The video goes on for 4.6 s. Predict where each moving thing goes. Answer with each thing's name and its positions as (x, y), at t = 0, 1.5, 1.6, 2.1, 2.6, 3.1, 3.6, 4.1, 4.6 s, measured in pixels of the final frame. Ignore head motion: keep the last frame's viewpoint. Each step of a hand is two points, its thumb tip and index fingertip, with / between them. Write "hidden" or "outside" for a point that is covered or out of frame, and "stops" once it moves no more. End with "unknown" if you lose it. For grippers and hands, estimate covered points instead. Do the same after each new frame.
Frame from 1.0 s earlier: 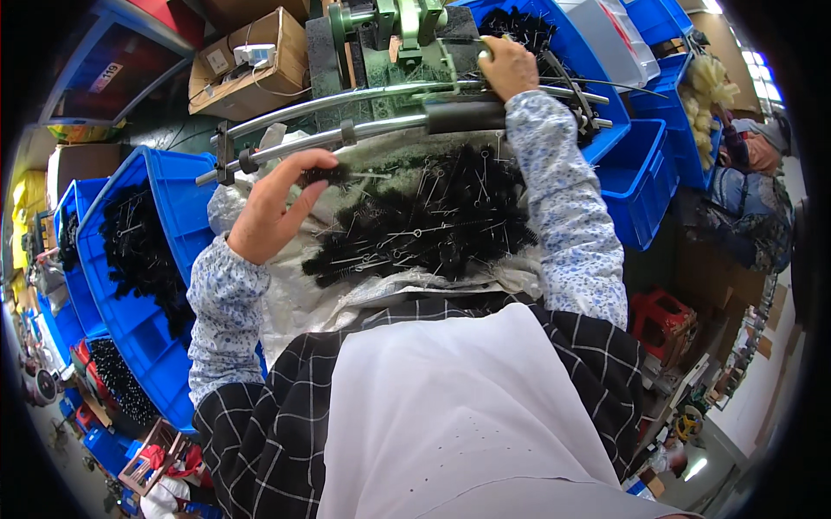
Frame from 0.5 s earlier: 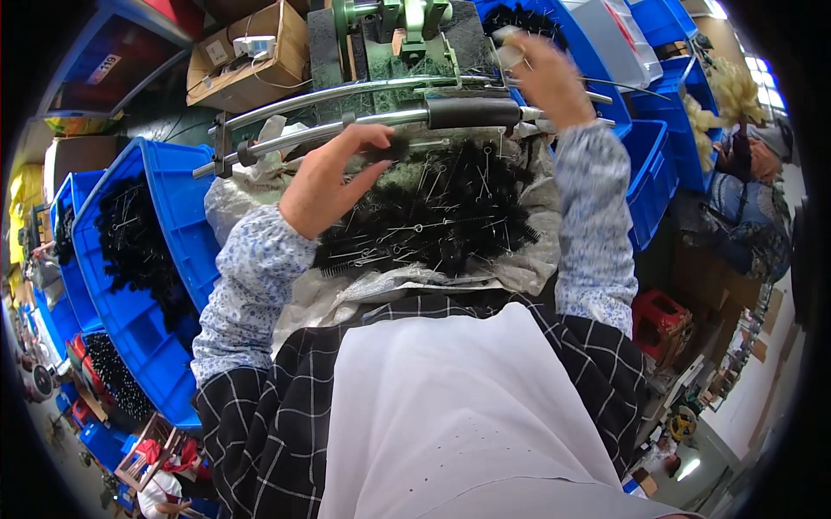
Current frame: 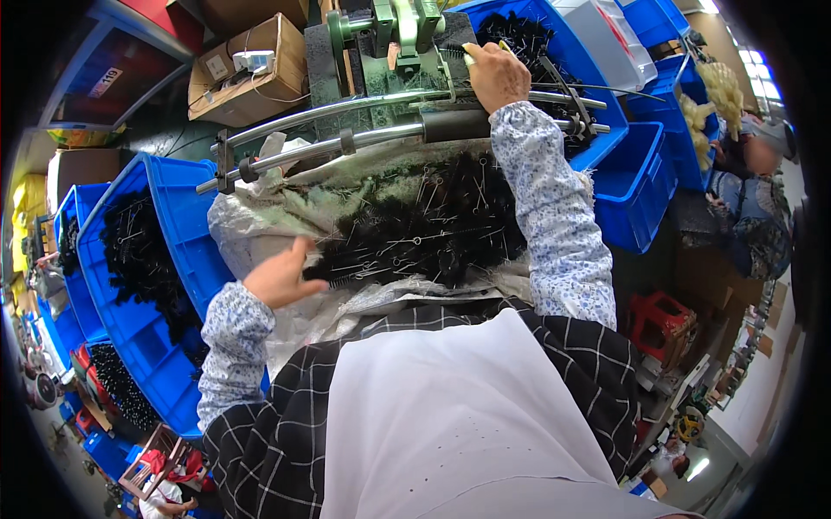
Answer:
black bristle wire brush: (454, 52) (435, 48) (412, 49) (453, 44) hidden hidden hidden hidden hidden
black bristle wire brush: hidden (343, 202) (346, 199) (342, 187) (401, 135) (359, 176) (446, 49) (437, 46) (439, 48)
black sliding sleeve with metal guide: (457, 125) (436, 129) (408, 132) (461, 122) (459, 125) (459, 125) (455, 126) (451, 126) (440, 129)
left hand: (324, 277)/(313, 244) (321, 225)/(318, 194) (326, 224)/(322, 193) (320, 201)/(314, 178) (387, 164)/(376, 143) (367, 187)/(351, 160) (344, 291)/(342, 252) (343, 281)/(342, 257) (301, 248)/(297, 234)
right hand: (469, 59)/(466, 48) (454, 61)/(458, 49) (428, 61)/(434, 55) (479, 48)/(483, 38) (443, 119)/(440, 98) (385, 189)/(378, 174) (464, 59)/(458, 50) (459, 50)/(446, 42) (456, 62)/(460, 46)

